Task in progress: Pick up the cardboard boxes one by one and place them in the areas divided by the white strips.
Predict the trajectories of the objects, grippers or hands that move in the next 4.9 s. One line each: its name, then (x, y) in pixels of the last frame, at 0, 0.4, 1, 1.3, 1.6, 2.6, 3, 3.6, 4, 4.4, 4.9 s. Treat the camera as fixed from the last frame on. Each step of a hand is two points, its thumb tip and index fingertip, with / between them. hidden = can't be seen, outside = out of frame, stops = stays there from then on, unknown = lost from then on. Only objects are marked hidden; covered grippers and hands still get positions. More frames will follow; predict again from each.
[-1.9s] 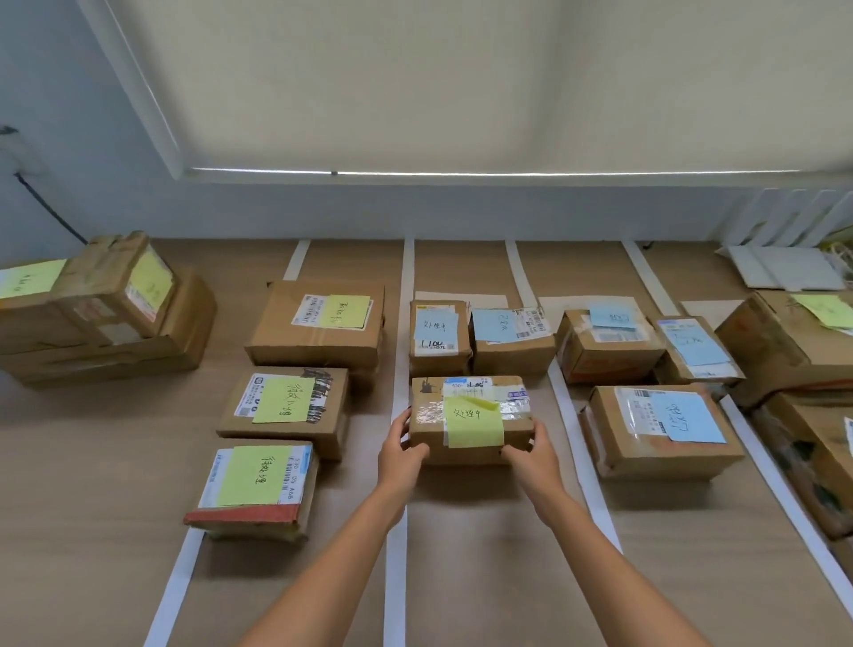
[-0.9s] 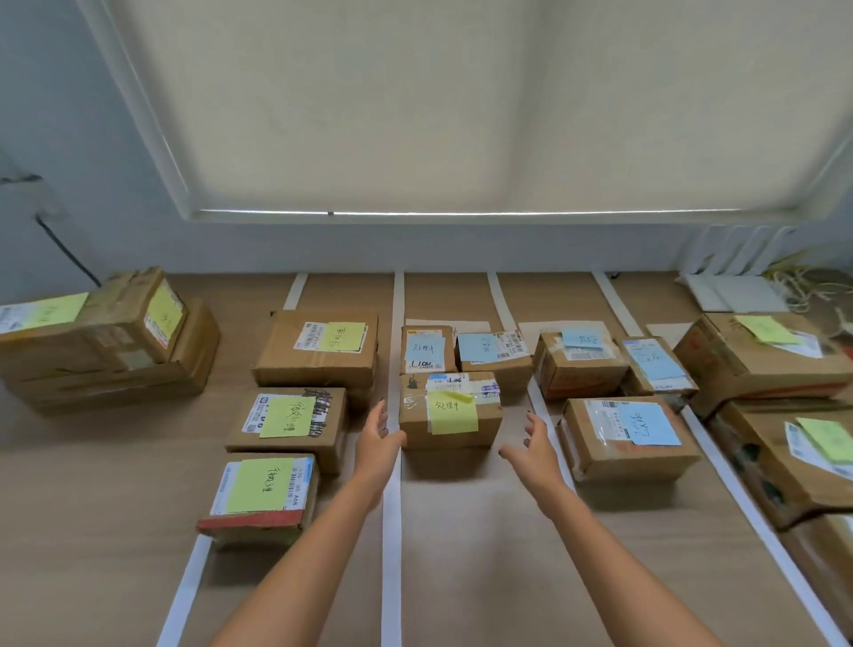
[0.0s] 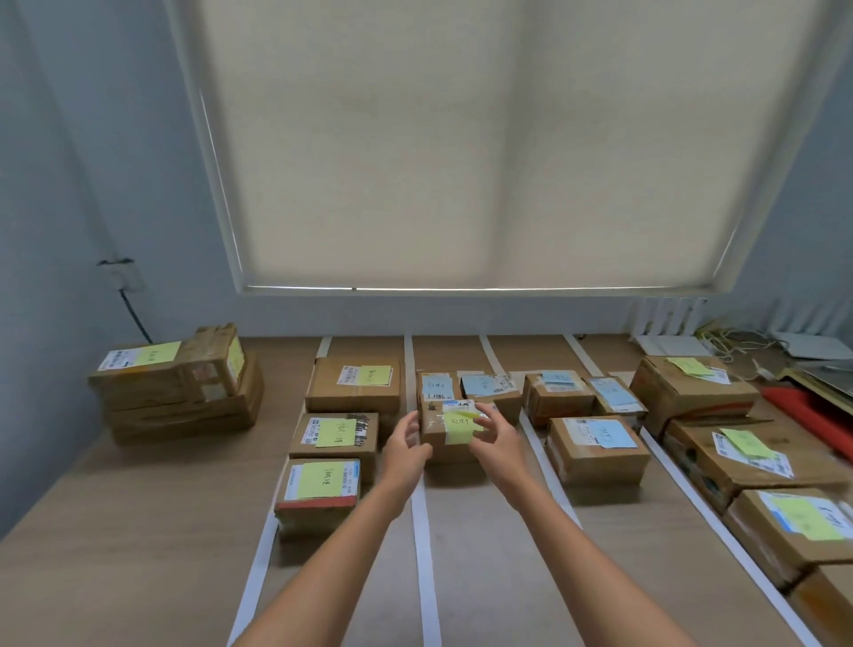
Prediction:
narrow taped cardboard box with yellow note: (216, 360) (216, 360) (216, 360) (216, 360) (216, 360) (216, 358) (190, 377) (176, 377) (183, 381) (203, 403) (313, 424)
left hand: (428, 447)/(417, 412) (277, 440)/(277, 404) (114, 413)/(124, 380) (137, 383)/(141, 358) (172, 377)/(171, 355) (178, 376)/(173, 353) (137, 384)/(135, 381) (123, 368)/(126, 381) (104, 375)/(140, 387) (139, 411)/(151, 400) (273, 430)/(270, 408)
right hand: (465, 440)/(474, 403) (320, 441)/(337, 405) (158, 410)/(180, 376) (175, 394)/(199, 364) (202, 377)/(230, 356) (192, 373)/(217, 353) (171, 378)/(180, 378) (135, 379)/(139, 367) (149, 379)/(193, 365) (173, 406)/(211, 388) (312, 431)/(335, 415)

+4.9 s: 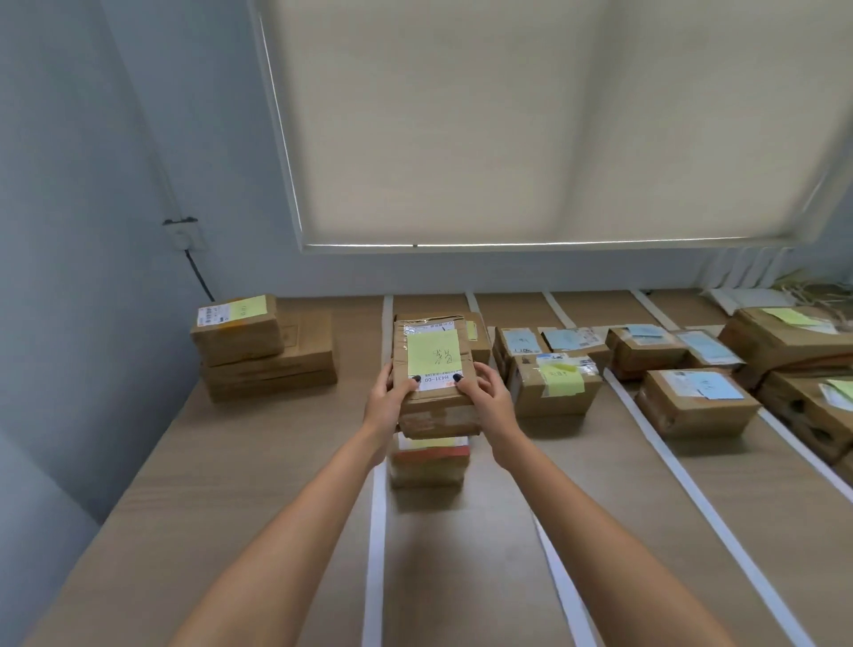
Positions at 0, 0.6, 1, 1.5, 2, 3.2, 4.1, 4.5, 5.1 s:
narrow taped cardboard box with yellow note: (435, 375) (779, 401) outside outside outside outside outside outside outside
left hand: (414, 379)/(401, 358) (780, 405)/(732, 381) outside outside outside outside outside outside outside/(848, 493)
right hand: (456, 379)/(469, 364) (845, 404)/(831, 386) outside outside outside outside outside outside outside

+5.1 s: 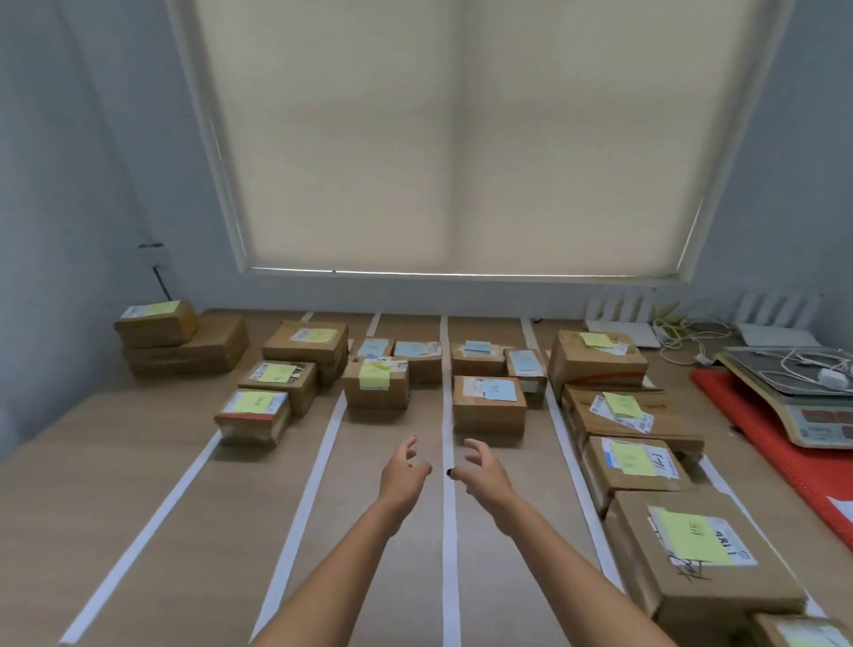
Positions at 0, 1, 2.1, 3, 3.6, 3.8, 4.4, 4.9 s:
cardboard box with orange tape and yellow note: (156, 323) (156, 323) (156, 323) (162, 319) (138, 322) (143, 335) (208, 358) (285, 372)
left hand: (427, 459)/(414, 434) (227, 404)/(235, 386) (78, 346)/(87, 333) (117, 324)/(127, 320) (81, 318)/(78, 321) (83, 327)/(87, 322) (145, 356)/(151, 349) (224, 366)/(232, 359)
right hand: (447, 471)/(461, 440) (239, 409)/(266, 390) (100, 346)/(127, 334) (148, 323)/(180, 317) (120, 323)/(148, 322) (120, 336)/(149, 334) (192, 361)/(219, 354) (274, 374)/(297, 370)

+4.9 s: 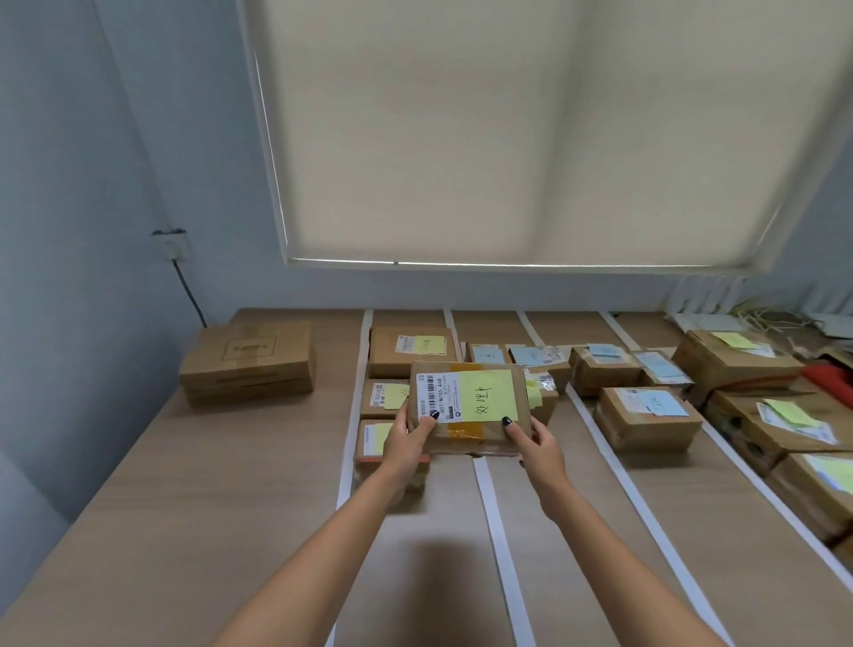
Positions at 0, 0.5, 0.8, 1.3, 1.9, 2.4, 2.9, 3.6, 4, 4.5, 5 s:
cardboard box with orange tape and yellow note: (469, 407) (533, 426) (530, 436) (524, 444) (531, 448) stops
left hand: (431, 414)/(420, 399) (510, 426)/(504, 426) (514, 433)/(508, 430) (508, 444)/(491, 434) (495, 399)/(478, 378) (342, 401)/(334, 378) (196, 404)/(203, 380) (173, 378)/(168, 363) (185, 371)/(185, 373) (167, 364)/(170, 364) (131, 369)/(143, 367)
right hand: (507, 422)/(516, 411) (576, 430)/(576, 428) (573, 434)/(568, 431) (571, 442)/(576, 433) (557, 406)/(564, 382) (401, 411)/(417, 382) (248, 418)/(270, 386) (256, 372)/(278, 354) (288, 357)/(312, 356) (276, 353)/(298, 346) (273, 367)/(300, 349)

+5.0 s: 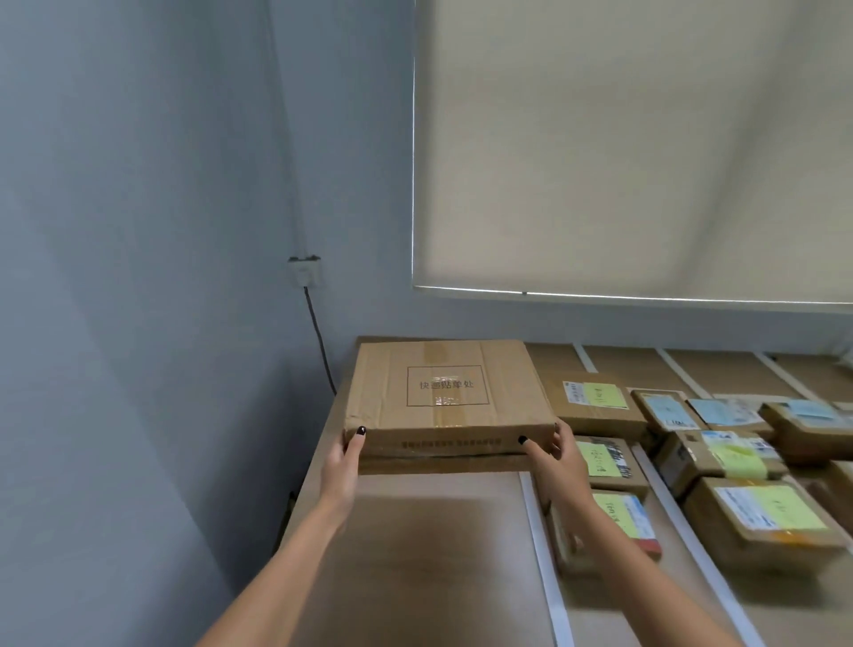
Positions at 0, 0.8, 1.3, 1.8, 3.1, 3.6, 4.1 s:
large flat cardboard box: (448, 403) outside outside outside outside outside outside
left hand: (363, 433)/(359, 426) (795, 627)/(755, 586) outside/(817, 618) outside/(804, 620) outside outside outside
right hand: (523, 440)/(540, 416) outside outside outside outside outside outside

